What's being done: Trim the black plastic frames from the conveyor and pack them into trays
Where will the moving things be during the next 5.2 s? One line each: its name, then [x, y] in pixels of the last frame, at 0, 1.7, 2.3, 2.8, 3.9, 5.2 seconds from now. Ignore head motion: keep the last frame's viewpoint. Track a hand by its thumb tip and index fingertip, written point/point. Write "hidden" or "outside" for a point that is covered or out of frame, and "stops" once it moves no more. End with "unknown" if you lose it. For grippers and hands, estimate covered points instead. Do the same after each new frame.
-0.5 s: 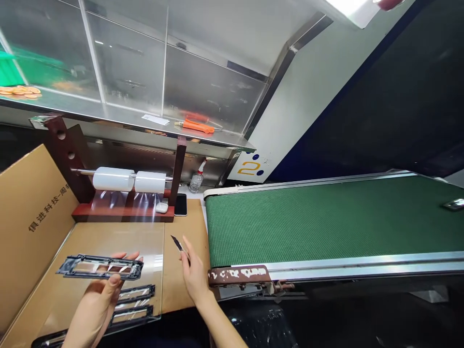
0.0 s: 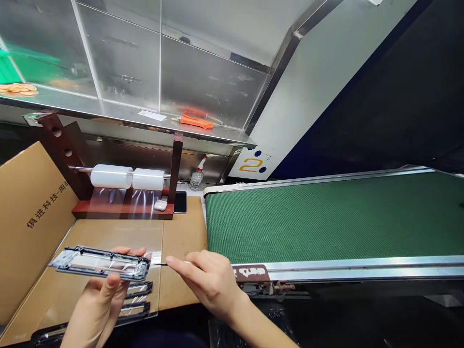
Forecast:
black plastic frame: [102, 263] [196, 227] [204, 228] [155, 241] [87, 275] [86, 277]
white trimming knife: [174, 264] [225, 231] [213, 239] [189, 237] stops
left hand: [117, 266]/[122, 248] [203, 229]/[200, 223] [212, 230]/[207, 225] [160, 252]/[162, 237] [79, 296]/[120, 262] [57, 255]/[82, 255]
right hand: [181, 269]/[168, 259] [243, 234]/[233, 238] [245, 232]/[239, 225] [186, 246]/[184, 226] [77, 333]/[95, 305] [94, 285]/[104, 263]

